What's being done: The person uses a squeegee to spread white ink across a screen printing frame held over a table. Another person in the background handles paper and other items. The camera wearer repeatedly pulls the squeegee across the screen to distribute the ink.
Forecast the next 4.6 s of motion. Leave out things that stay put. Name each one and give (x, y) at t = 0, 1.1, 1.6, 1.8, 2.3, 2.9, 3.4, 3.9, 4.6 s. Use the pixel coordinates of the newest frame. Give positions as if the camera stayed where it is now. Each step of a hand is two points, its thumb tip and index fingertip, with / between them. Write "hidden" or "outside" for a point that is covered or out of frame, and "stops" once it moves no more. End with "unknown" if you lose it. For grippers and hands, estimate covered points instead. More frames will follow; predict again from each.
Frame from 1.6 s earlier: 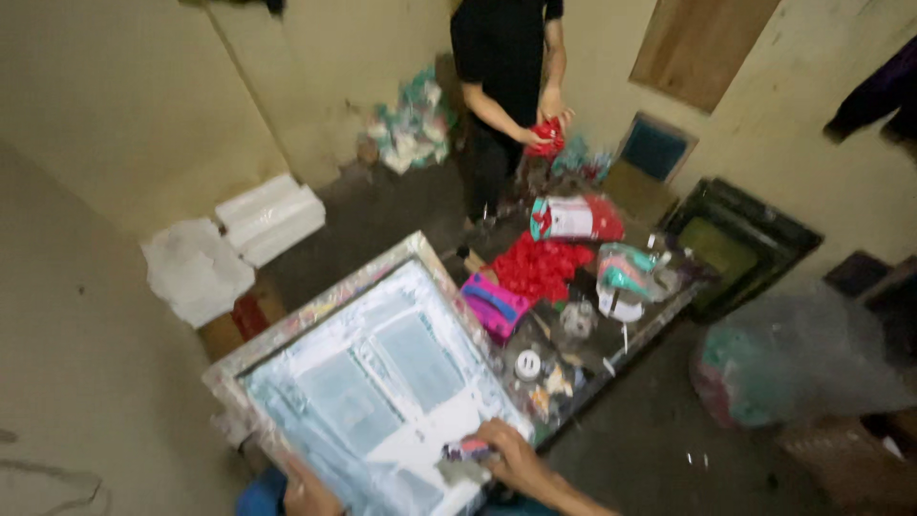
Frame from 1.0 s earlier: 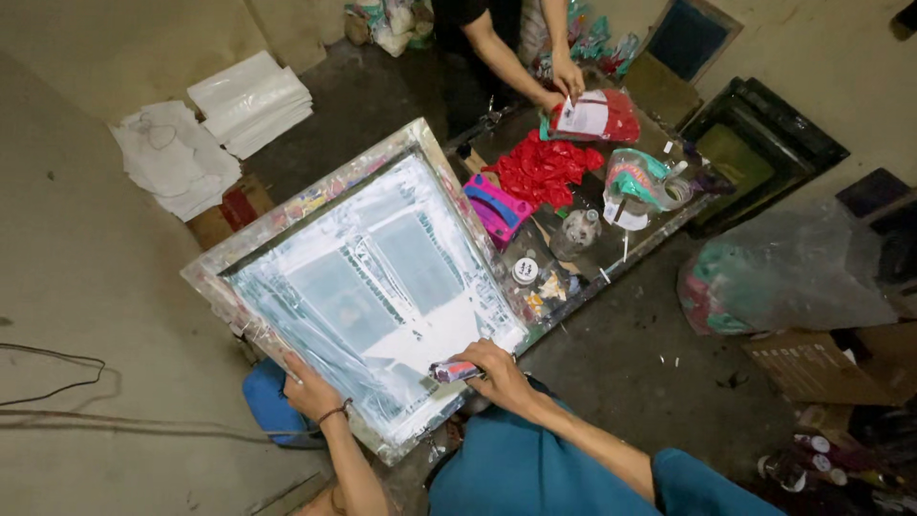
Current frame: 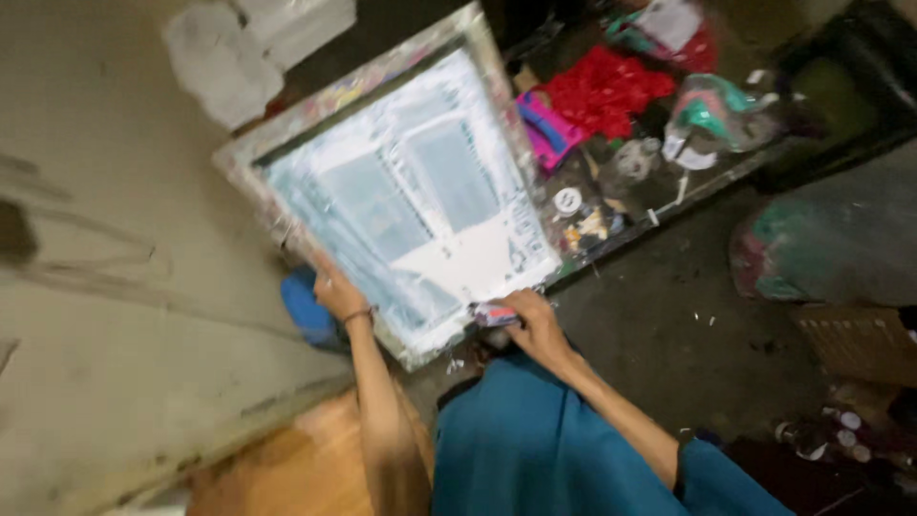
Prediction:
screen printing frame: (401, 193) (406, 212) (420, 205) (414, 194) (417, 188) (416, 191) (409, 193) (417, 197) (413, 214)
red-handled squeegee: (497, 314) (525, 247) (495, 212) (448, 155) (402, 155) (494, 215) (423, 112) (489, 243) (510, 247)
left hand: (320, 253)/(337, 260) (316, 270)/(338, 281) (321, 267)/(345, 278) (322, 263)/(342, 267) (326, 260)/(342, 263) (324, 255)/(345, 265) (324, 259)/(342, 268) (321, 267)/(348, 280) (309, 264)/(334, 278)
right hand: (493, 324)/(494, 306) (516, 262)/(525, 251) (498, 227)/(499, 215) (463, 161)/(441, 141) (413, 149)/(391, 138) (508, 220)/(495, 217) (440, 113)/(428, 99) (499, 245)/(484, 243) (521, 260)/(507, 242)

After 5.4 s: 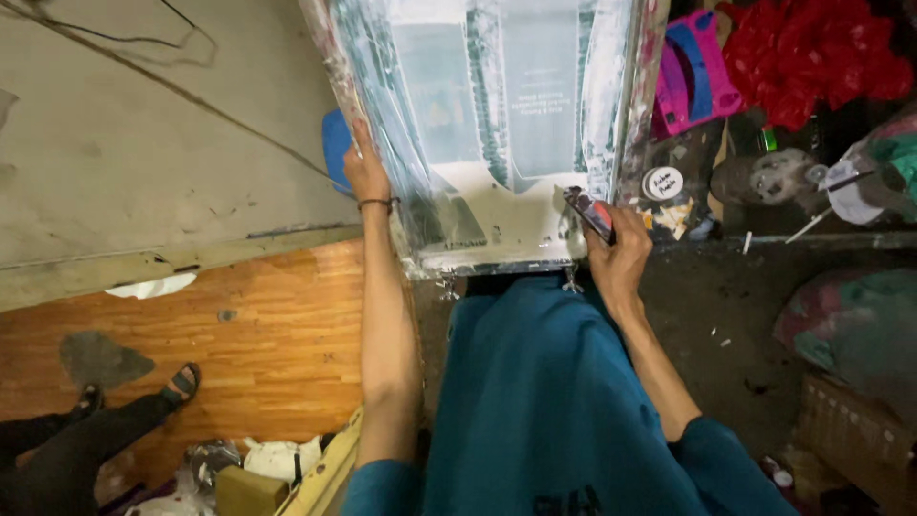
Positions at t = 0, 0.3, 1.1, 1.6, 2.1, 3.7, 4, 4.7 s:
screen printing frame: (490, 103) (498, 103) (511, 115) (501, 130) (504, 133) (449, 104) (443, 91) (457, 81)
red-handled squeegee: (592, 216) (543, 247) (609, 228) (629, 225) (623, 232) stops
left hand: (357, 120)/(378, 139) (360, 125)/(382, 143) (369, 126)/(384, 129) (370, 127)/(391, 139) (375, 131)/(396, 132) (352, 118)/(353, 119) (328, 123)/(306, 114) (344, 124)/(335, 111)
right hand: (589, 227)/(597, 208) (548, 262)/(537, 243) (594, 237)/(608, 231) (614, 227)/(659, 217) (446, 224)/(452, 206) (738, 316)/(712, 285) (666, 304)/(655, 280) (694, 326)/(672, 287)

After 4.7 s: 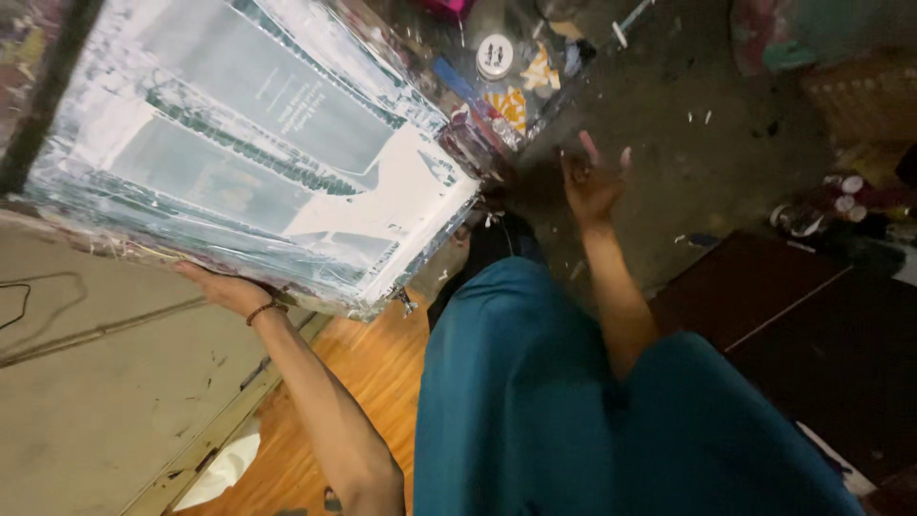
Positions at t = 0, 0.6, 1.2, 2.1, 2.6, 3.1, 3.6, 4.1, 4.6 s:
screen printing frame: (244, 143) (242, 143) (241, 139) (251, 168) (285, 158) (277, 143) (273, 135) (299, 119) (309, 126)
red-handled squeegee: (477, 146) (477, 146) (477, 146) (477, 146) (466, 153) (387, 160) (335, 134) (265, 73) (364, 141)
left hand: (183, 268)/(176, 259) (179, 272)/(176, 259) (183, 267)/(184, 253) (188, 276)/(185, 269) (202, 266)/(239, 256) (189, 256)/(231, 242) (202, 255)/(222, 232) (227, 221)/(256, 218) (235, 212)/(259, 210)
right hand: (628, 151)/(586, 133) (559, 122)/(534, 140) (659, 116)/(602, 99) (637, 87)/(584, 84) (472, 176)/(480, 135) (399, 158)/(378, 147) (370, 118)/(308, 121) (272, 72)/(263, 67) (371, 136)/(355, 140)

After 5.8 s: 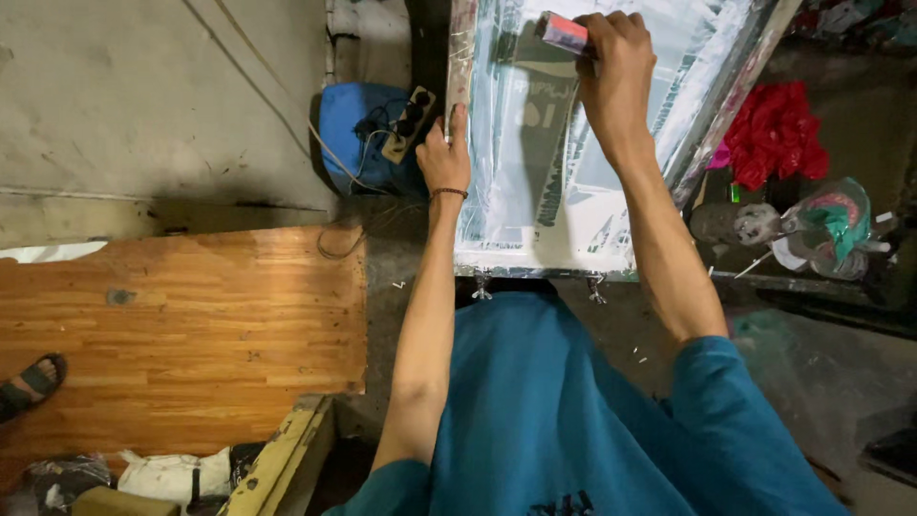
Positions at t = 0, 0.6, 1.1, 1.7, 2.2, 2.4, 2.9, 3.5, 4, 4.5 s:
screen printing frame: (580, 107) (553, 124) (569, 120) (582, 120) (572, 125) (566, 123) (565, 122) (556, 123) stops
red-handled squeegee: (576, 36) (529, 95) (536, 200) (562, 238) (554, 255) (539, 209) (522, 222) (572, 211) (569, 241) (527, 213)
left hand: (460, 111)/(459, 121) (453, 104)/(451, 136) (453, 99)/(451, 128) (456, 106)/(453, 111) (451, 104)/(449, 114) (449, 106)/(445, 113) (442, 109)/(439, 112) (442, 100)/(432, 110) (447, 96)/(437, 113) (438, 96)/(427, 107)
right hand: (592, 60)/(579, 35) (525, 93)/(518, 83) (544, 215)/(537, 193) (568, 260)/(570, 234) (556, 267)/(556, 257) (552, 213)/(548, 210) (537, 228)/(525, 217) (592, 217)/(585, 216) (580, 244)/(572, 239) (530, 219)/(523, 212)

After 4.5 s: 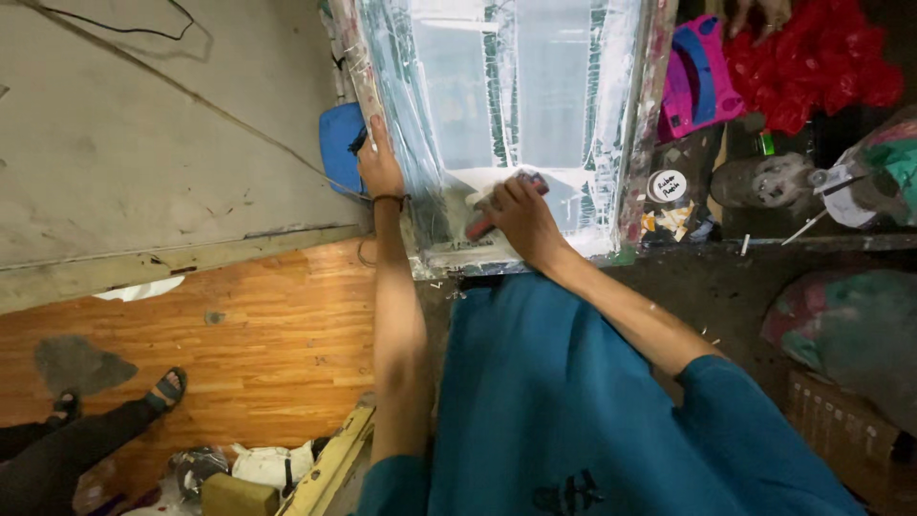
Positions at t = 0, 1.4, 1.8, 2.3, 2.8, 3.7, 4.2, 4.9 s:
screen printing frame: (507, 107) (490, 103) (490, 108) (493, 105) (496, 108) (505, 107) (510, 124) (527, 106)
red-handled squeegee: (504, 208) (560, 242) (570, 242) (569, 208) (551, 174) (561, 119) (549, 136) (457, 99)
left hand: (373, 112)/(381, 122) (360, 111)/(367, 109) (363, 115)/(377, 118) (364, 120)/(378, 120) (366, 113)/(380, 115) (382, 115)/(404, 138) (403, 136)/(404, 147) (396, 121)/(411, 131)
right hand: (498, 215)/(489, 210) (565, 254)/(557, 233) (573, 258)/(569, 233) (580, 225)/(569, 201) (558, 169)/(550, 172) (583, 128)/(552, 105) (561, 138)/(546, 123) (465, 100)/(454, 100)

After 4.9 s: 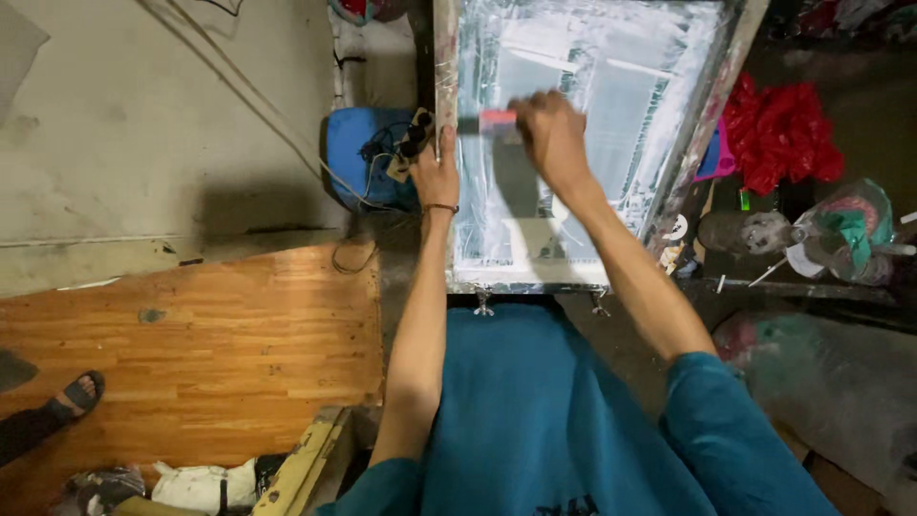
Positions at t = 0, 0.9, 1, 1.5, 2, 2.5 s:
screen printing frame: (573, 136) (540, 143) (543, 148) (557, 135) (560, 131) (556, 154)
red-handled squeegee: (516, 120) (516, 120) (516, 148) (556, 221) (582, 261) (605, 235)
left hand: (447, 131)/(450, 142) (443, 130)/(446, 156) (443, 127)/(447, 156) (444, 114)/(448, 135) (424, 129)/(433, 138) (425, 120)/(435, 152)
right hand: (523, 122)/(513, 121) (513, 120)/(515, 117) (511, 149)/(504, 143) (555, 237)/(553, 213) (578, 275)/(584, 250) (602, 245)/(608, 223)

